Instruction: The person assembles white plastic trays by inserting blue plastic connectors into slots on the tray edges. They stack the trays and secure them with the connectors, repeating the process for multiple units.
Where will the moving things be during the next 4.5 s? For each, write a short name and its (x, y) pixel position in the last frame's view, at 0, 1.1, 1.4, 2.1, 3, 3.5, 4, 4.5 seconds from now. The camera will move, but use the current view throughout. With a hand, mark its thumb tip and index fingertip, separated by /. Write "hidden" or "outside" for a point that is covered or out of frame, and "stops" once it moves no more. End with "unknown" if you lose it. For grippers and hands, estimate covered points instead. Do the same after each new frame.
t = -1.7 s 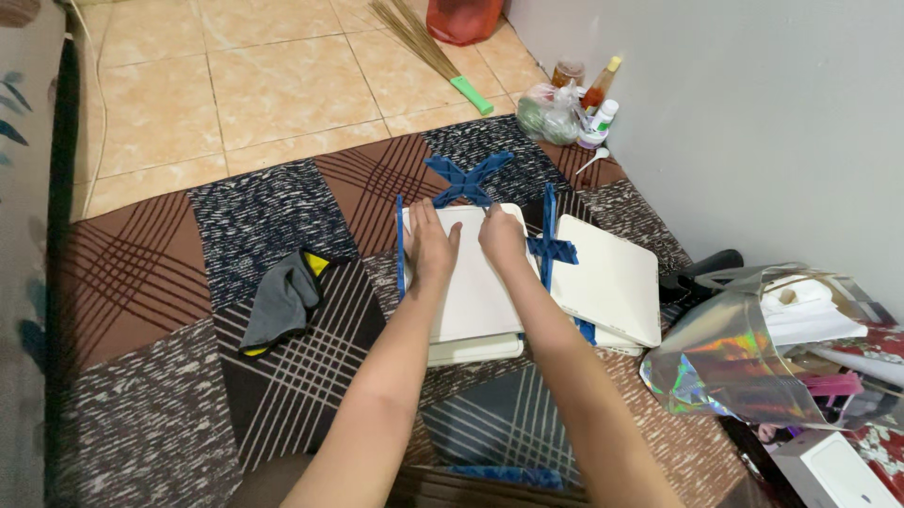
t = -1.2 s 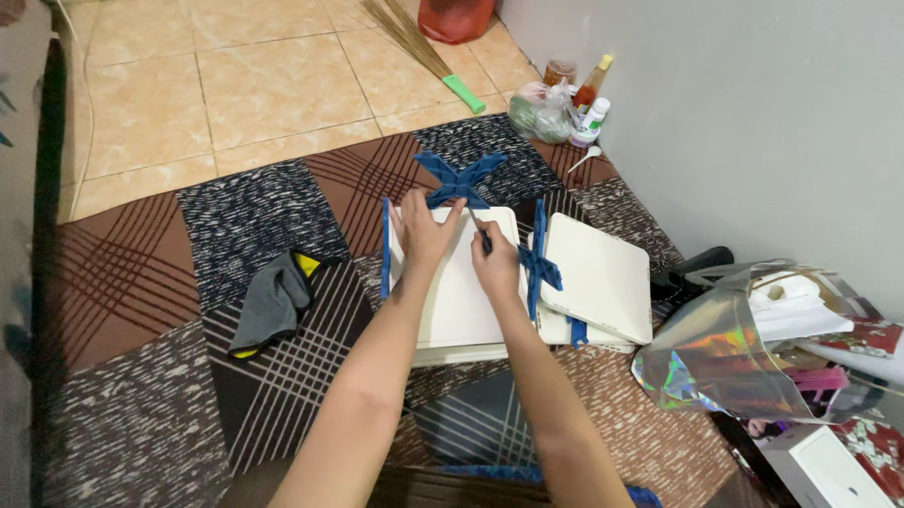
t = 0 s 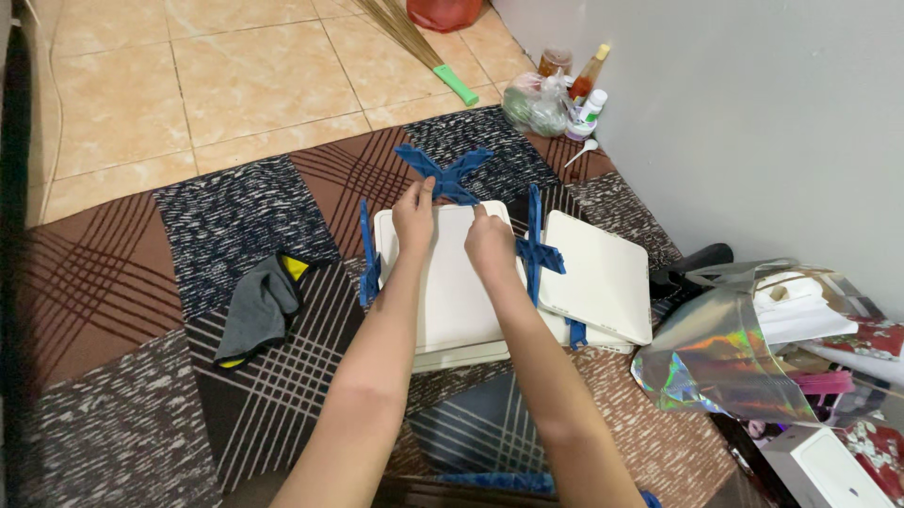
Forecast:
right hand: (478, 223)/(480, 211) (477, 227)/(484, 215) (483, 231)/(479, 210) (481, 234)/(475, 214) (472, 228)/(477, 216) (475, 219)/(478, 212) (481, 196)/(481, 190) (473, 226)/(480, 214)

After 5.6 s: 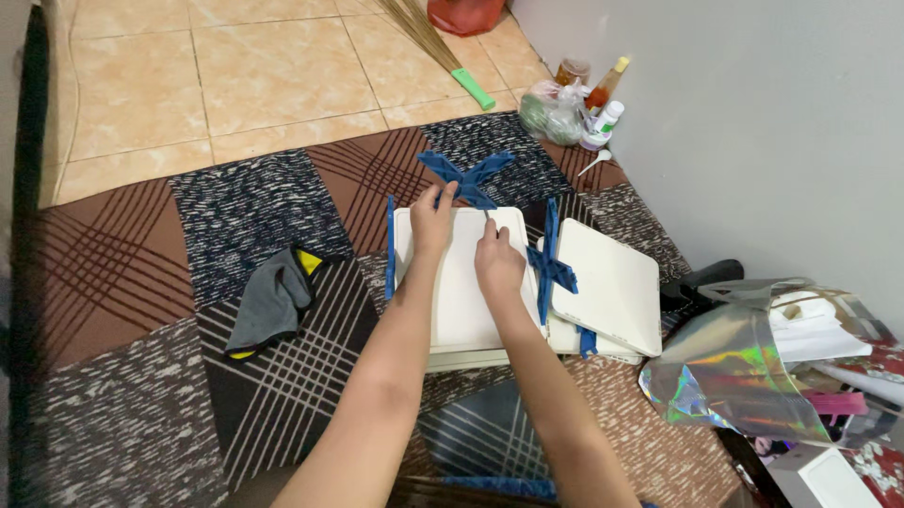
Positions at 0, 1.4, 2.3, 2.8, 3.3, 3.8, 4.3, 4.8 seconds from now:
small black-handled screwdriver: (489, 219) (487, 221) (505, 238) (495, 288) (504, 295) (500, 296) stops
left hand: (454, 184)/(443, 198) (451, 185)/(446, 199) (460, 312)/(440, 274) (439, 388)/(422, 391) (431, 336)/(399, 303) (404, 318)/(392, 284) stops
right hand: (486, 240)/(493, 223) (489, 239)/(493, 220) (505, 260)/(507, 236) (498, 311)/(498, 286) (505, 320)/(509, 295) stops

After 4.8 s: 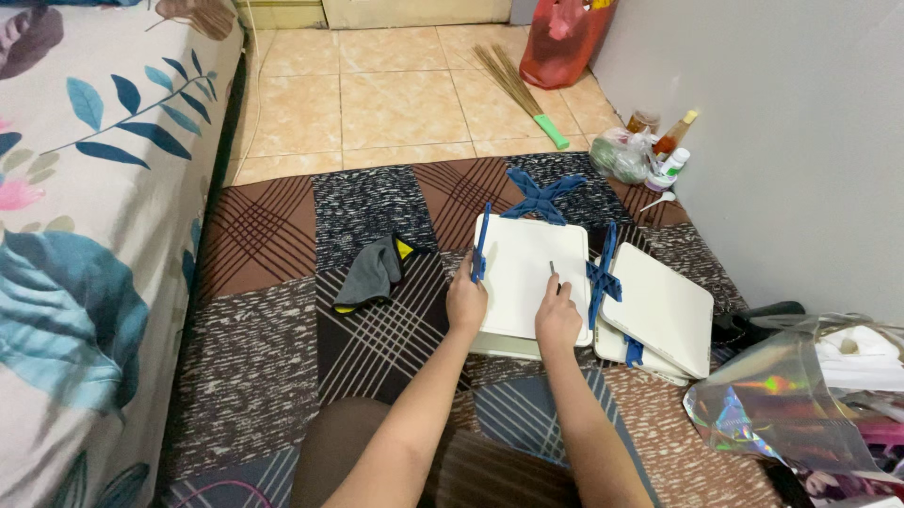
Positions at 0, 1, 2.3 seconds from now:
small black-handled screwdriver: (554, 274) (554, 274) (511, 224)
right hand: (555, 299)/(560, 276) (554, 299)/(561, 276) (514, 234)/(518, 226)

